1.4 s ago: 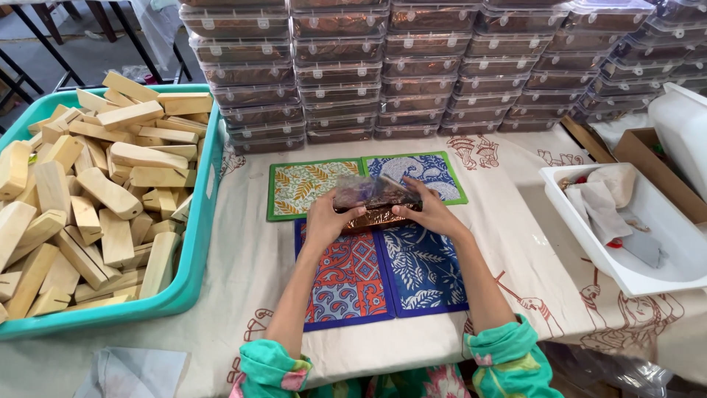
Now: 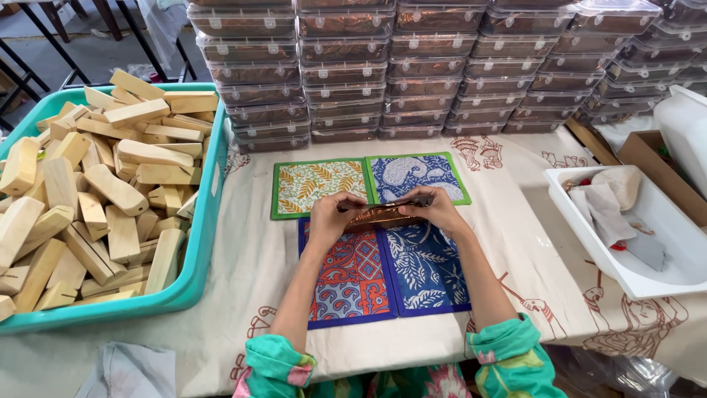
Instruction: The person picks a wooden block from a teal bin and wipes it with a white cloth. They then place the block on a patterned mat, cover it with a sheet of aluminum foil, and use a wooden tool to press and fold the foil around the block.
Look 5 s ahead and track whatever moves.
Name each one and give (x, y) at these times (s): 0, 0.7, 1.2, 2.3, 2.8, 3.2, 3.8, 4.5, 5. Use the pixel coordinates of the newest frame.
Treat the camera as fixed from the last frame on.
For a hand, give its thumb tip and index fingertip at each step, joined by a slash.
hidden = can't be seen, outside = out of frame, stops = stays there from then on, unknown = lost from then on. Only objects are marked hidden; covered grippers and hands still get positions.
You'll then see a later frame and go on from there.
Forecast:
left hand: (363, 209)/(363, 201) (365, 217)/(359, 207) (367, 234)/(366, 209) (362, 211)/(359, 205) (359, 205)/(350, 204) (356, 197)/(336, 167) (366, 215)/(356, 205) (383, 231)/(379, 191) (380, 226)/(378, 204)

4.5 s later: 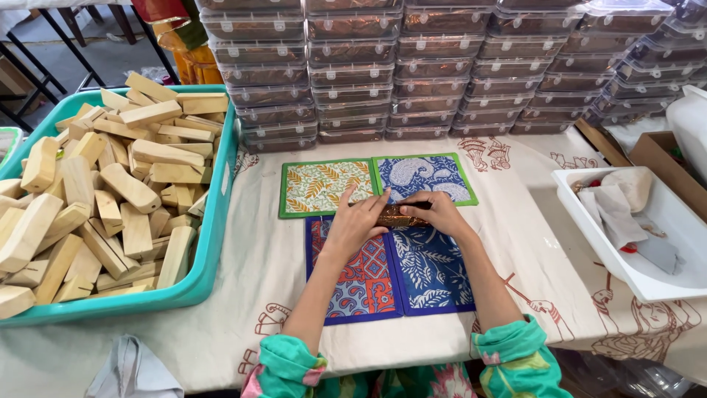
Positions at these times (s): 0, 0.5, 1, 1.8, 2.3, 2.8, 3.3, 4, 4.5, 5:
shiny copper-brown foil packet: (393, 214) (393, 213) (394, 208) (398, 205) (395, 210) (395, 216) (394, 212) (393, 211) (390, 210) (387, 197)
left hand: (389, 232)/(385, 192) (386, 227)/(384, 206) (385, 224)/(379, 204) (386, 223)/(382, 202) (385, 222)/(380, 207) (387, 225)/(382, 211) (384, 221)/(383, 211) (381, 214)/(379, 214) (380, 216)/(377, 211) (380, 205)/(378, 195)
right hand: (403, 211)/(400, 204) (400, 204)/(401, 197) (404, 198)/(408, 186) (421, 181)/(431, 164) (397, 219)/(395, 203) (402, 210)/(400, 204) (401, 216)/(399, 203) (412, 204)/(408, 193) (392, 216)/(394, 187) (391, 207)/(390, 190)

